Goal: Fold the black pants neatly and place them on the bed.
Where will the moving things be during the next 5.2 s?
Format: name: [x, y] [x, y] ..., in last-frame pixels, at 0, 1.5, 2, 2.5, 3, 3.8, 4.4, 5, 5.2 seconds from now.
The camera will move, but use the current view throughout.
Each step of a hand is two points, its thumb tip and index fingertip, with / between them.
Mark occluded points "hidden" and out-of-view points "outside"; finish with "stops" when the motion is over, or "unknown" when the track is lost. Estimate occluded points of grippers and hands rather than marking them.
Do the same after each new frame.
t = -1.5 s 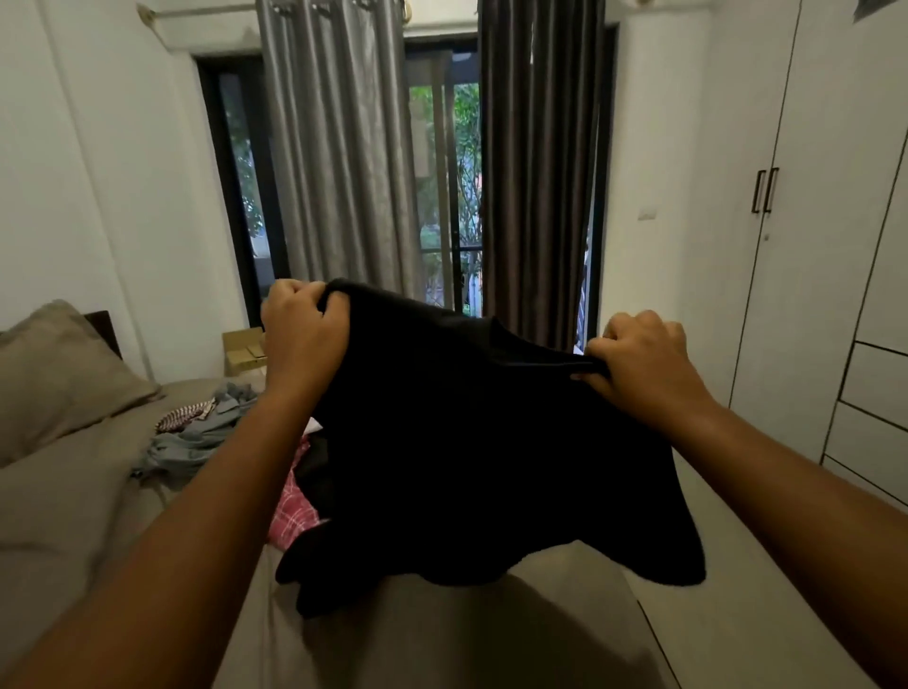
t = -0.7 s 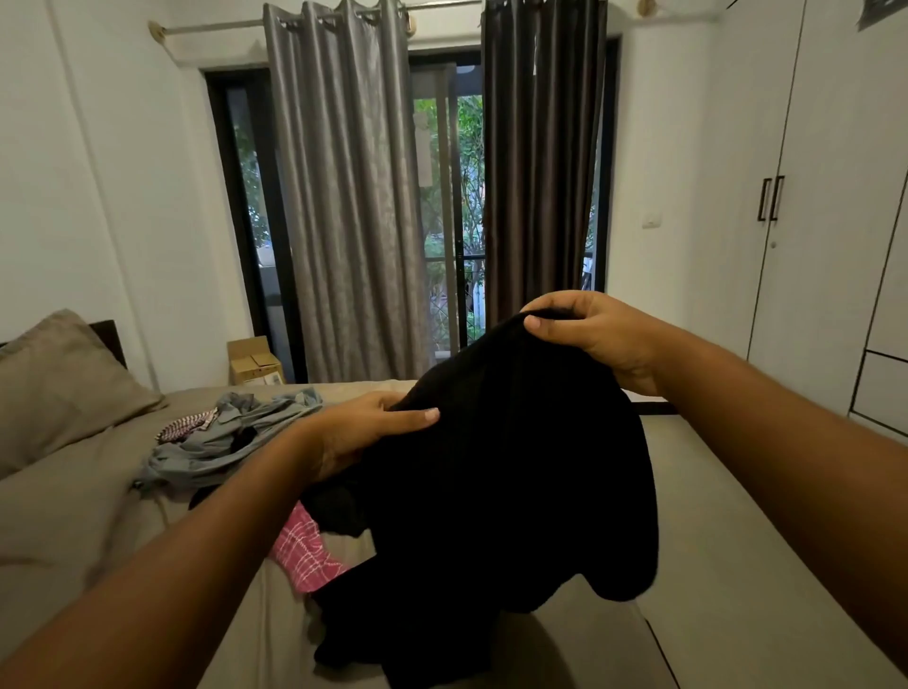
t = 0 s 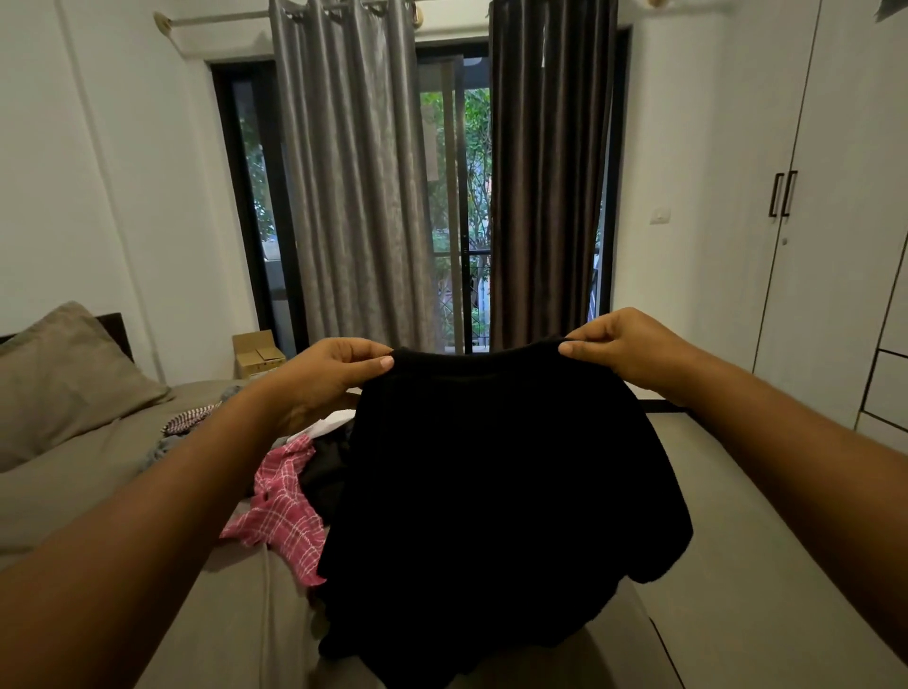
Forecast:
black garment: [497, 497] [477, 480] [496, 412] [513, 401] [517, 370] [510, 440] [488, 360] [469, 388] [470, 575]
left hand: [385, 364]/[403, 371] [478, 412]/[467, 381] [412, 298]/[410, 305] [379, 334]/[373, 328] [352, 223]/[362, 230] [338, 349]/[343, 339] [394, 247]/[405, 244] [327, 368]/[356, 361] [318, 644]/[346, 647]
right hand: [566, 345]/[556, 349] [489, 293]/[493, 291] [568, 228]/[578, 230] [583, 215]/[594, 217] [596, 218]/[609, 193] [570, 316]/[581, 318] [547, 225]/[542, 228] [536, 381]/[529, 371] [547, 649]/[523, 641]

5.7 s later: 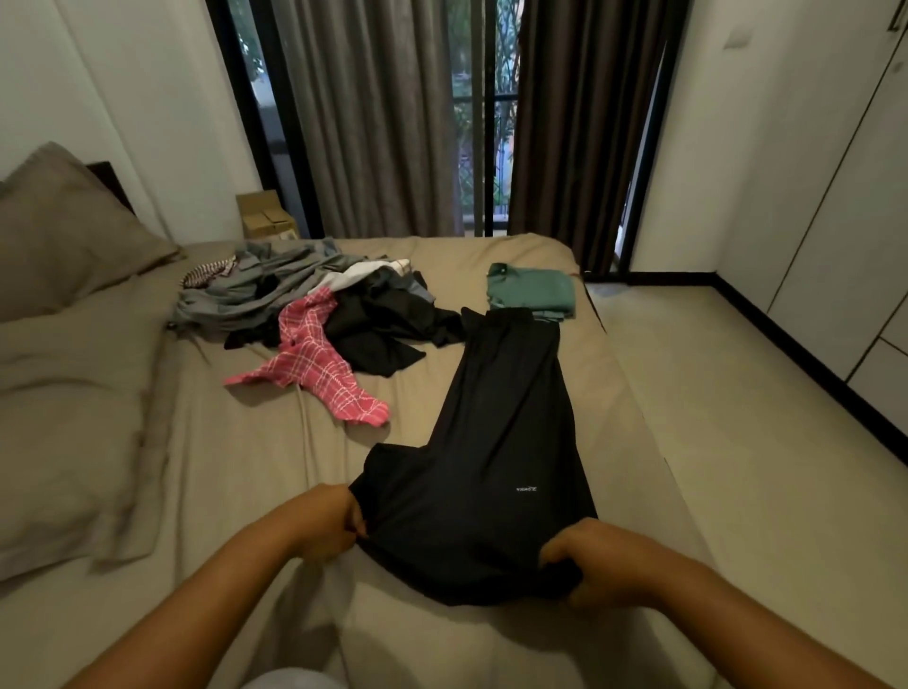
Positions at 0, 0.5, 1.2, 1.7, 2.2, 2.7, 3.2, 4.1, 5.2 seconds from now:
black garment: [497, 476] [507, 491] [505, 472] [518, 423] [507, 408] [527, 415] [523, 420] [512, 468] [505, 464]
left hand: [345, 544]/[350, 549] [454, 456]/[426, 451] [463, 397]/[449, 390] [500, 337]/[484, 330] [471, 314]/[458, 320] [490, 314]/[483, 320] [480, 317]/[469, 320] [478, 422]/[471, 401] [392, 464]/[372, 463]
right hand: [566, 605]/[540, 588] [572, 473]/[595, 486] [551, 395]/[565, 404] [537, 333]/[551, 343] [524, 322]/[538, 327] [589, 321]/[590, 332] [595, 329]/[601, 340] [523, 431]/[530, 404] [460, 532]/[470, 481]

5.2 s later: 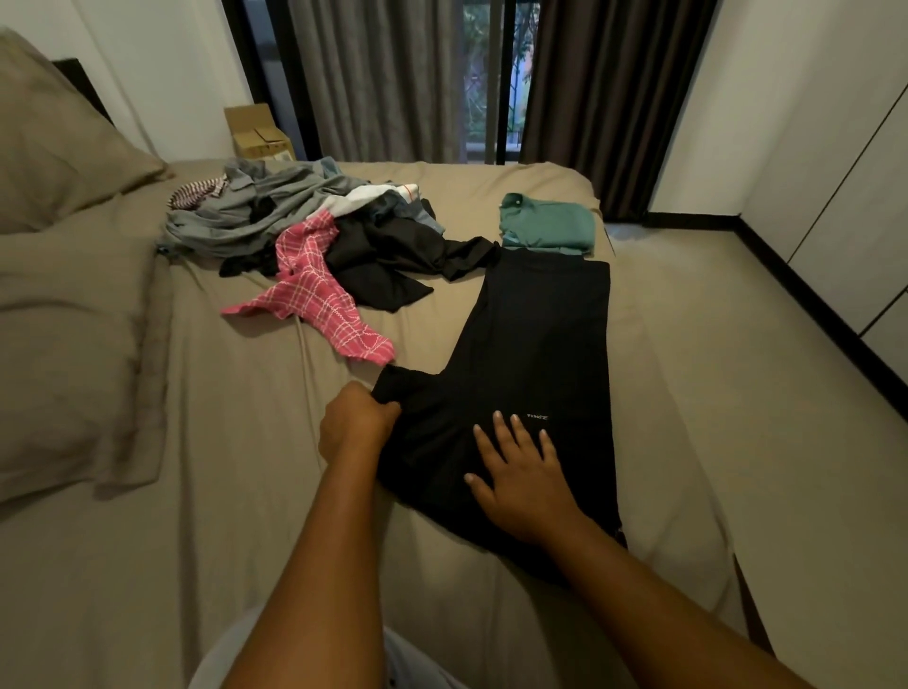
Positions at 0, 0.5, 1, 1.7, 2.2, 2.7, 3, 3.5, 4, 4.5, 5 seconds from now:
black garment: [518, 405] [544, 407] [545, 413] [546, 407] [551, 360] [554, 368] [554, 376] [554, 369] [548, 369] [553, 367] [554, 359]
left hand: [400, 400]/[378, 398] [519, 420]/[526, 385] [453, 436]/[506, 404] [473, 451]/[512, 430] [492, 369]/[480, 396] [490, 385]/[477, 401] [504, 386]/[470, 398] [490, 366]/[471, 355] [510, 373]/[483, 347] [472, 394]/[506, 358] [479, 396]/[508, 372]
right hand: [468, 470]/[479, 420] [536, 490]/[561, 402] [605, 496]/[554, 438] [590, 500]/[542, 464] [594, 390]/[588, 411] [613, 414]/[610, 433] [609, 420]/[610, 442] [617, 391]/[642, 390] [585, 386]/[613, 364] [623, 431]/[597, 382] [617, 414]/[586, 392]

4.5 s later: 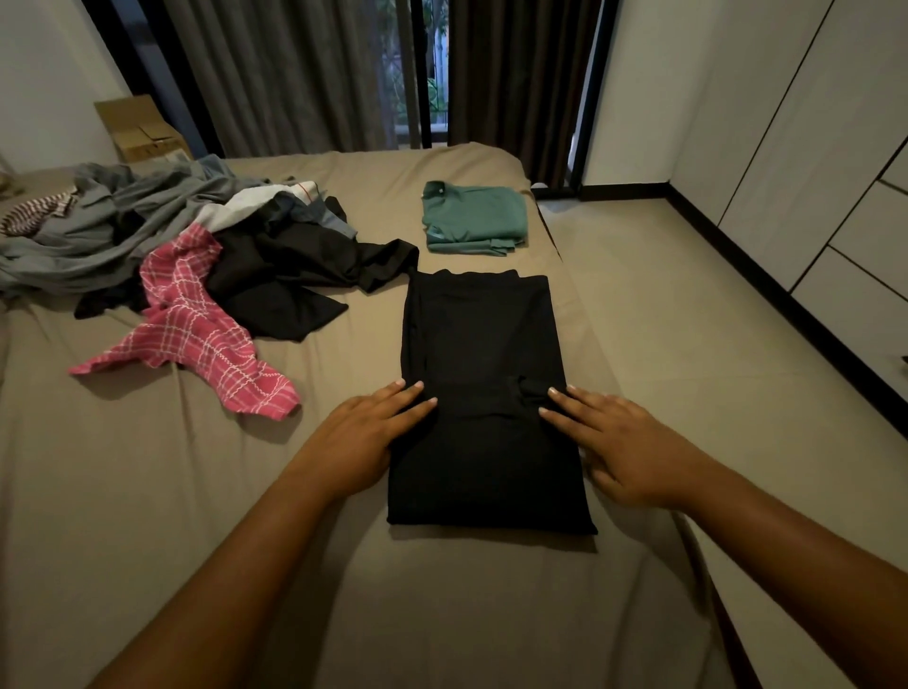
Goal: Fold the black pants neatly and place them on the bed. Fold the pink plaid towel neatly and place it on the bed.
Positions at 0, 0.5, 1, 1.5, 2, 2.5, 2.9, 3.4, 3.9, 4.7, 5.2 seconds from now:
black garment: [487, 402] [485, 394] [479, 415] [483, 404] [475, 409] [477, 397] [484, 275] stops
pink plaid towel: [184, 327] [184, 327] [184, 327] [184, 327] [184, 327] [184, 327] [184, 327] [184, 327] [184, 327] [248, 401] [453, 367]
left hand: [399, 438]/[434, 390] [407, 442]/[439, 408] [398, 381]/[403, 410] [406, 370]/[393, 370] [422, 384]/[384, 396] [431, 337]/[412, 328] [440, 241]/[429, 225] [443, 269]/[424, 258] [323, 405]/[287, 375] [382, 418]/[373, 386] [262, 437]/[260, 432]
right hand: [578, 460]/[542, 407] [569, 446]/[531, 419] [569, 392]/[551, 418] [554, 381]/[554, 380] [526, 393]/[563, 399] [525, 349]/[527, 324] [524, 244]/[524, 231] [511, 271]/[540, 256] [366, 412]/[376, 356] [414, 412]/[387, 390] [682, 254]/[642, 258]

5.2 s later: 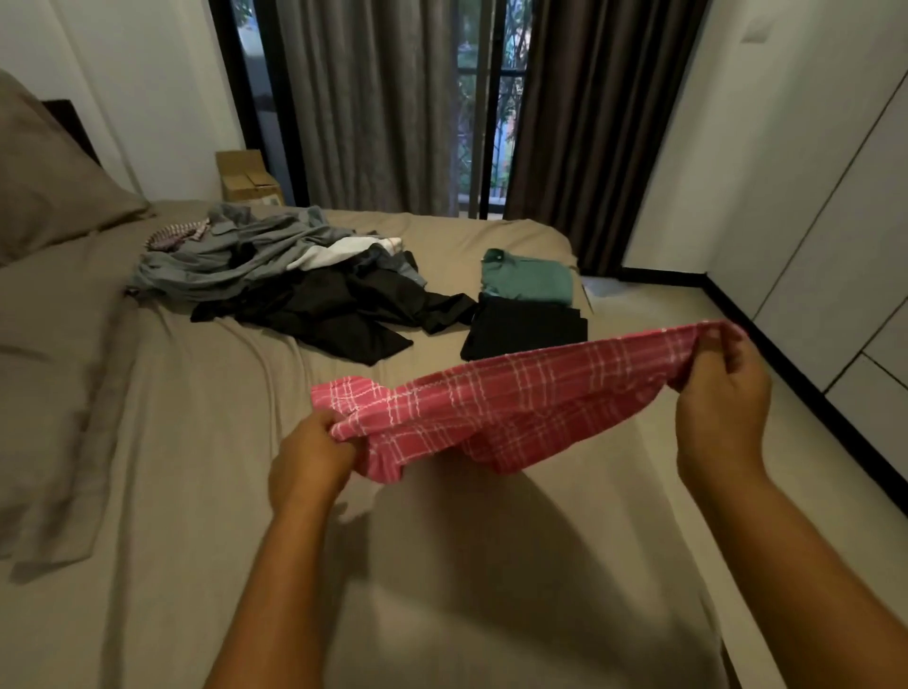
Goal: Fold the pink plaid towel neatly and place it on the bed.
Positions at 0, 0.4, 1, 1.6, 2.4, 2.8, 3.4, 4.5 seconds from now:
pink plaid towel: [511, 401] [513, 378] [508, 450] [486, 431] [468, 430] [475, 485] [471, 484] [464, 524]
left hand: [358, 428]/[357, 425] [348, 362]/[363, 388] [391, 396]/[409, 397] [352, 394]/[362, 374] [324, 455]/[329, 463] [326, 500]/[311, 519] [294, 487]/[288, 503] [346, 446]/[302, 442]
right hand: [711, 329]/[680, 329] [697, 304]/[652, 329] [638, 433]/[616, 429] [644, 386]/[619, 401] [627, 453]/[637, 457] [652, 514]/[628, 526] [663, 530]/[637, 542] [585, 483]/[598, 500]

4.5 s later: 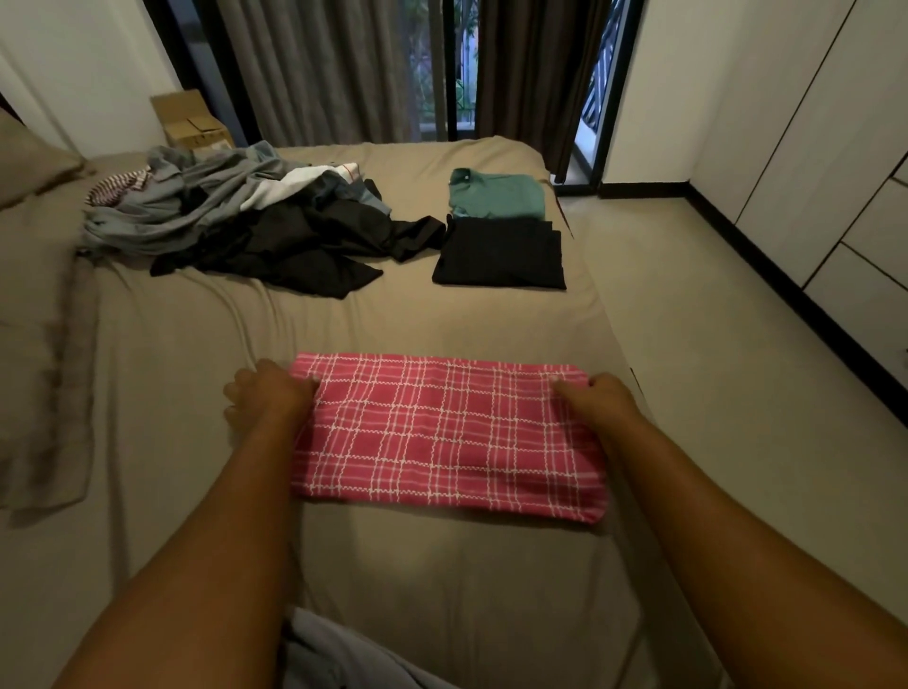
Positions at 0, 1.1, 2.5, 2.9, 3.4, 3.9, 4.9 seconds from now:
pink plaid towel: [443, 433] [425, 393] [430, 386] [430, 393] [436, 391] [456, 393] [482, 383]
left hand: [318, 374]/[275, 376] [336, 319]/[305, 301] [344, 383]/[321, 359] [345, 385]/[322, 360] [319, 404]/[268, 399] [364, 354]/[364, 346] [553, 426]/[560, 416]
right hand: [551, 380]/[566, 395] [524, 314]/[542, 287] [599, 419]/[584, 414] [601, 434]/[596, 441] [422, 448]/[424, 393] [447, 357]/[430, 379] [519, 342]/[520, 336]

